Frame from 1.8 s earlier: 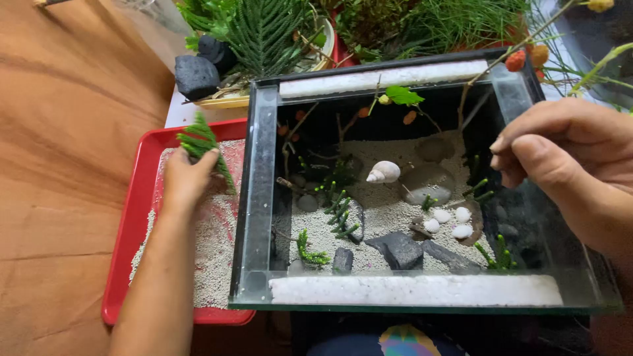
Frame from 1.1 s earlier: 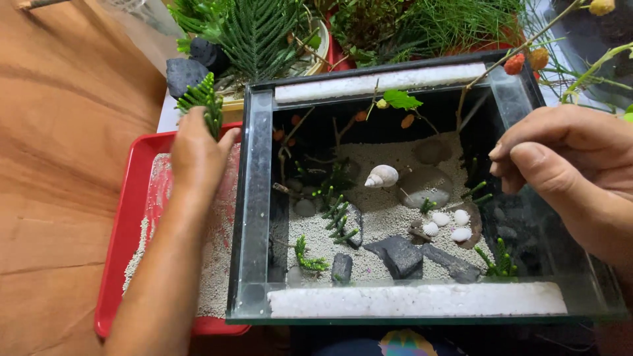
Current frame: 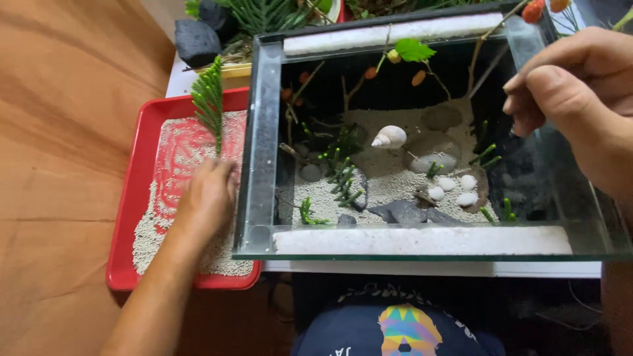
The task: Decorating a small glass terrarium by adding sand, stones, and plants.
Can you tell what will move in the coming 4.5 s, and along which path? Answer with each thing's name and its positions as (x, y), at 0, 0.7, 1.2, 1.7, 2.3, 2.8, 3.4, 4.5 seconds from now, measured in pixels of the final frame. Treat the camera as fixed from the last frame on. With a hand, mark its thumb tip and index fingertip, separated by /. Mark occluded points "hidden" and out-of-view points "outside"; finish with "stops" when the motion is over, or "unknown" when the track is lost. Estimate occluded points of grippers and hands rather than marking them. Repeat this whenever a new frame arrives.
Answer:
left hand: (231, 176)/(233, 162) (202, 219)/(208, 202) (241, 242)/(247, 227) (174, 229)/(177, 221) (235, 239)/(240, 220) (245, 196)/(246, 190) (224, 233)/(218, 241) unknown
right hand: (537, 71)/(513, 83) (534, 71)/(508, 90) (533, 68)/(513, 87) (541, 72)/(511, 85) (522, 62)/(500, 85) (493, 77)/(488, 96) (495, 62)/(487, 100) (518, 47)/(498, 78)

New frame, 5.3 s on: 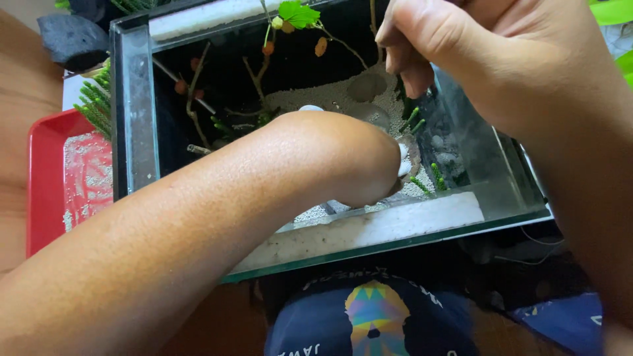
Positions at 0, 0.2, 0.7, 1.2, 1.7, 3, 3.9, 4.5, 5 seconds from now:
left hand: (396, 183)/(359, 186) (340, 186)/(339, 186) (330, 189)/(328, 183) (294, 171)/(300, 164) (343, 148)/(305, 161) (320, 189)/(347, 197) (283, 172)/(273, 184) (267, 148)/(294, 166) (197, 121)/(223, 111)
right hand: (403, 9)/(393, 49) (401, 9)/(392, 48) (403, 6)/(390, 32) (404, 8)/(386, 33) (408, 10)/(393, 34) (445, 25)/(417, 50) (444, 20)/(415, 44) (468, 34)/(441, 63) (464, 31)/(436, 59)

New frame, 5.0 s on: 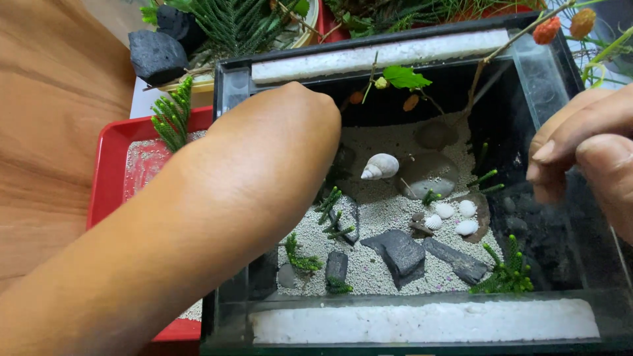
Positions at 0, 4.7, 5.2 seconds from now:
left hand: (279, 173)/(302, 161) (168, 164)/(138, 156) (150, 166)/(144, 159)

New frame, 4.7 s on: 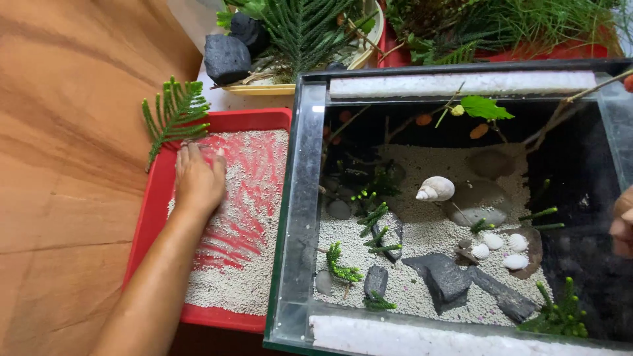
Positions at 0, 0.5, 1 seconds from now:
left hand: (221, 156)/(194, 145) (206, 155)/(202, 149) (164, 129)/(155, 129)

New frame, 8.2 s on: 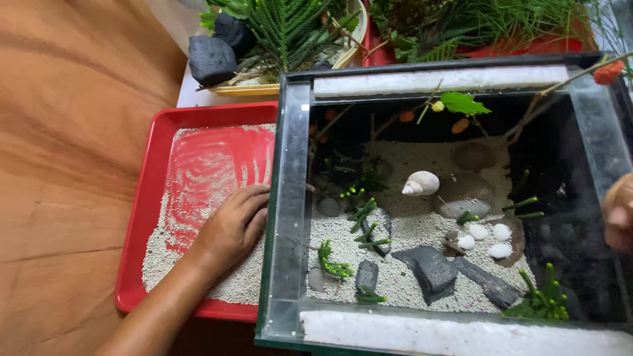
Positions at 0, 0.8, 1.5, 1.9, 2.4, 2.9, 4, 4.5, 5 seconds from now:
left hand: (268, 211)/(274, 195) (262, 217)/(261, 208) (229, 196)/(218, 218) (222, 148)/(181, 185) (382, 191)/(394, 200) (342, 185)/(355, 182) (235, 139)/(249, 119) (231, 239)/(237, 211) (259, 222)/(260, 203)
right hand: (616, 217)/outside outside/(615, 168) outside/(622, 156) outside/(618, 167) outside/(609, 182) outside/(615, 178) unknown

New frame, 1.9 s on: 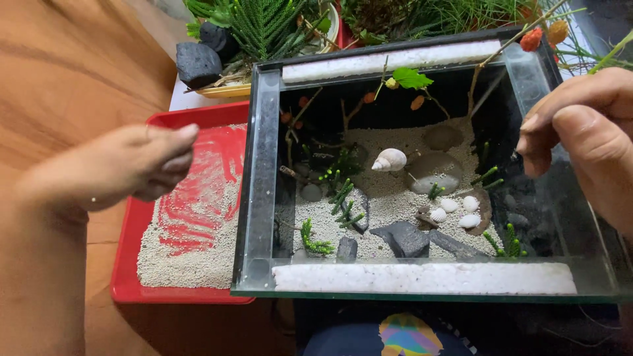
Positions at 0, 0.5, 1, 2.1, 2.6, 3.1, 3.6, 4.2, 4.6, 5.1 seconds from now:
left hand: (199, 132)/(163, 165) (348, 166)/(362, 176) (311, 161)/(323, 159) (196, 104)/(210, 89) (218, 226)/(224, 202) (243, 209)/(245, 192) (240, 219)/(234, 221) (257, 248)/(249, 221) (231, 211)/(239, 224) (216, 207)/(197, 229)
right hand: (569, 115)/(537, 120) (559, 117)/(523, 129) (568, 119)/(530, 127) unknown

